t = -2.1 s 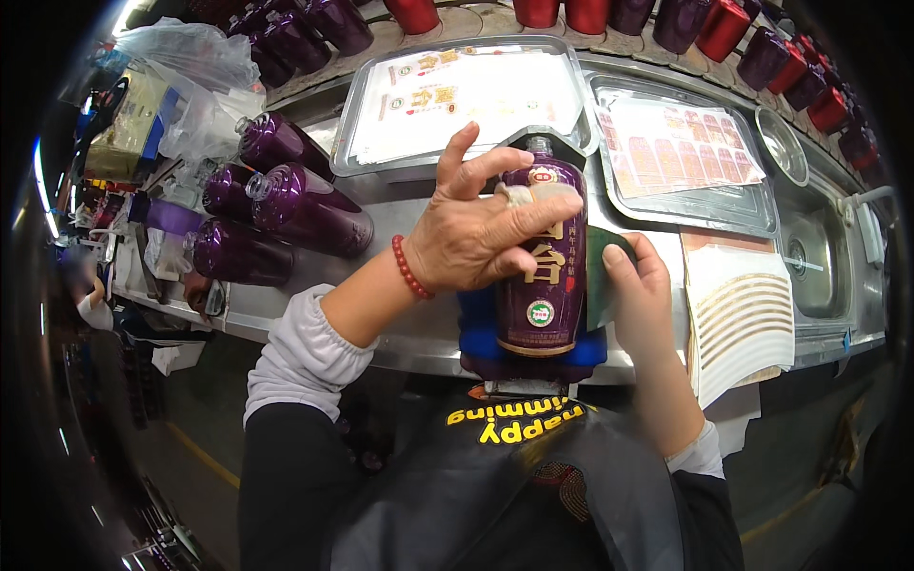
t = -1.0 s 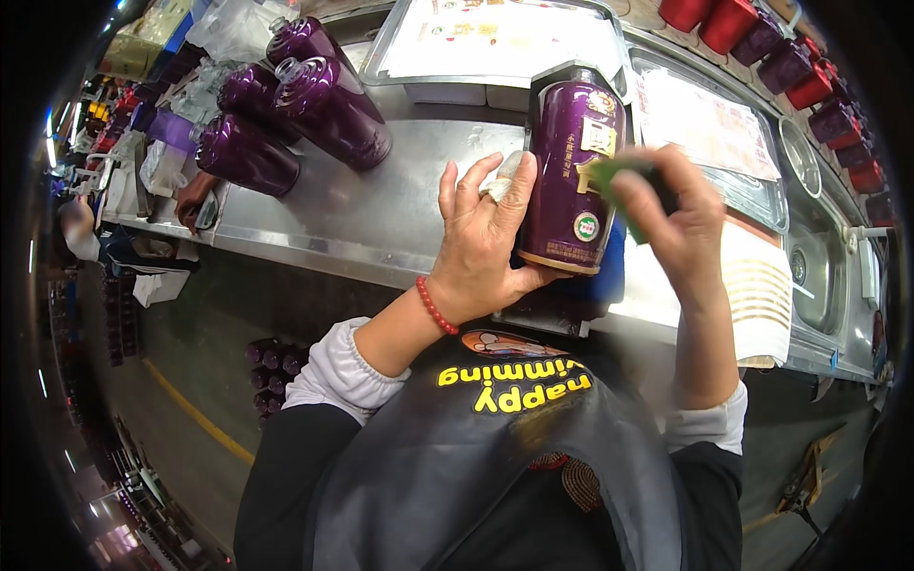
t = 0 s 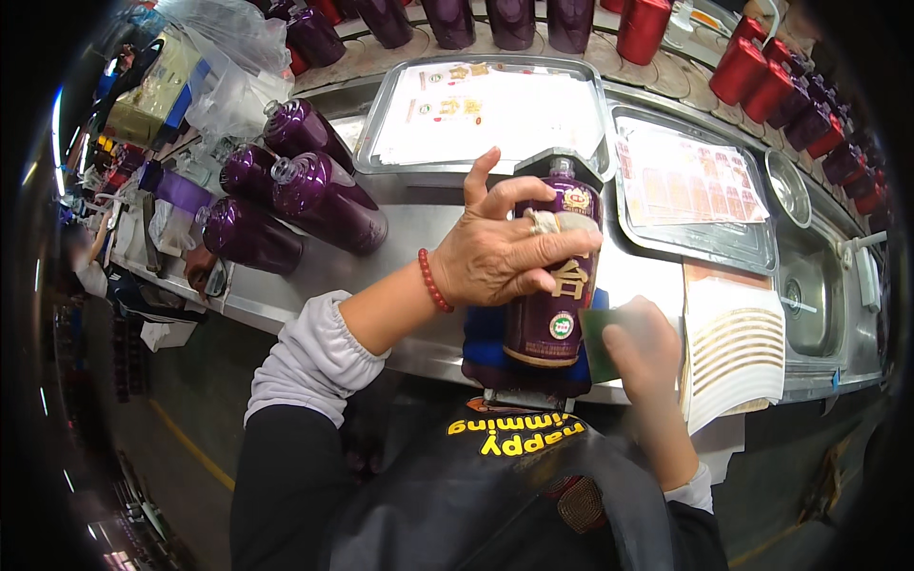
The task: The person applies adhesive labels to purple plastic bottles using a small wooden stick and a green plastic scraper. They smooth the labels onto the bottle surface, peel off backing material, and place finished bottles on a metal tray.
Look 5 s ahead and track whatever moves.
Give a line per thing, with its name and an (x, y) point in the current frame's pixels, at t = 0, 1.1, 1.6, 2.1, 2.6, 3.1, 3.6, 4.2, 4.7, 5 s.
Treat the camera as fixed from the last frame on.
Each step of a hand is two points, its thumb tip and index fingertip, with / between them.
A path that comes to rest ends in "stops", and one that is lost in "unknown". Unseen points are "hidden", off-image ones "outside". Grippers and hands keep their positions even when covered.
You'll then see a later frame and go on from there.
purple bottle with large gold characters and round green seal: (551, 268) (556, 267) (548, 255) (313, 404) (343, 420) (362, 425) hidden hidden hidden hidden
purple embossed bottle: (330, 203) (330, 203) (330, 203) (330, 203) (330, 203) (330, 203) (345, 203) (521, 295) (555, 265) (550, 264)
green plastic scraper: (604, 343) (643, 255) (554, 321) (444, 391) (420, 332) (393, 259) hidden hidden hidden hidden
left hand: (559, 291)/(596, 239) (581, 181)/(584, 162) (568, 154)/(564, 162) (199, 418)/(210, 402) (340, 414)/(335, 422) (363, 421)/(360, 428) (325, 383)/(320, 373) (510, 247)/(543, 223) (546, 201)/(564, 211) (545, 254)/(519, 192)
right hand: (603, 326)/(606, 320) (648, 241)/(646, 228) (568, 349)/(607, 286) (434, 381)/(384, 369) (449, 320)/(423, 301) (384, 241)/(362, 231) (323, 175)/(326, 160) (586, 201)/(577, 187) (606, 229)/(591, 213) (678, 292)/(660, 266)

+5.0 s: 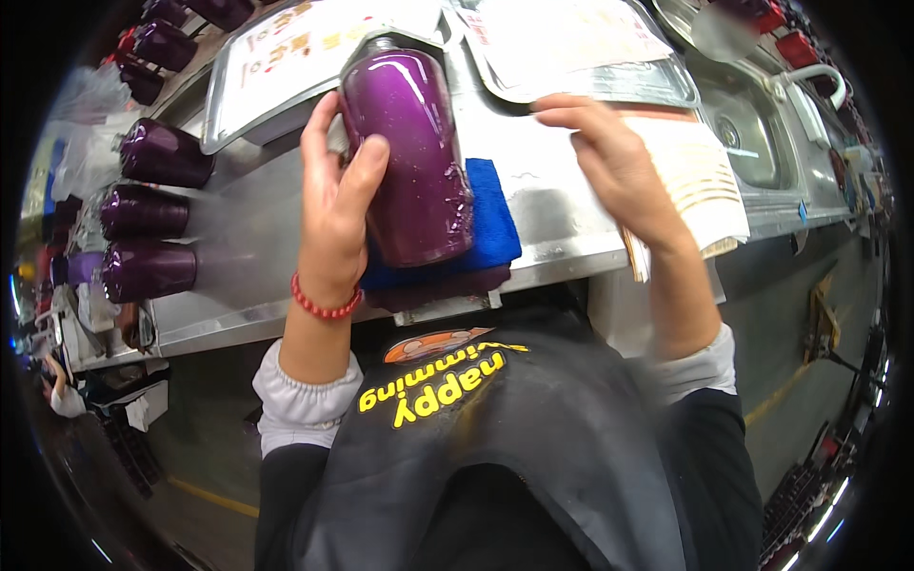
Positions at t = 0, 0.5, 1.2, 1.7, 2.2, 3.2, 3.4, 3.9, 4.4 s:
purple embossed bottle: (407, 154) (411, 157) (425, 161) (419, 156) stops
gold square-lettered label: hidden hidden (573, 12) (573, 12) (551, 32) (416, 127) (423, 125) stops
left hand: (382, 141)/(350, 96) (438, 252)/(343, 163) (441, 254)/(357, 172) (445, 265)/(357, 170) (459, 268)/(364, 167) (402, 224)/(348, 142) (394, 136)/(354, 97) (398, 139)/(361, 99) (386, 136)/(363, 98)
right hand: (579, 137)/(545, 114) (634, 56)/(622, 48) (562, 0)/outside outside (546, 7)/(552, 6) (413, 78)/(430, 69) (413, 78)/(431, 68) (447, 104)/(414, 69) (449, 136)/(423, 86)

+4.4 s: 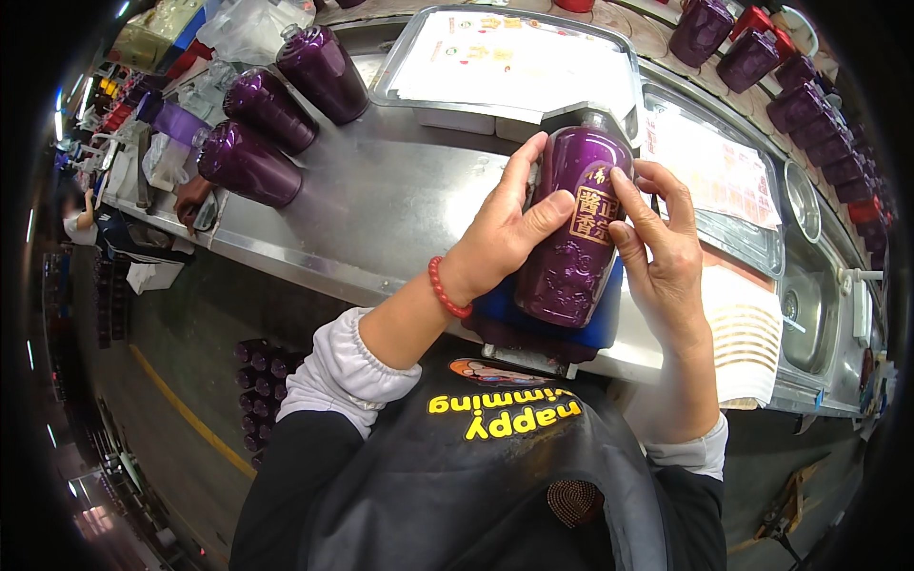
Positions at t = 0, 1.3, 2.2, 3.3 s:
green plastic scraper: hidden hidden (611, 130) (626, 248)
left hand: (570, 201)/(546, 146) (571, 209)/(544, 147) (584, 221)/(539, 141) (602, 191)/(625, 148)
right hand: (609, 225)/(613, 176) (607, 228)/(610, 174) (619, 146)/(632, 124) (620, 240)/(632, 225)

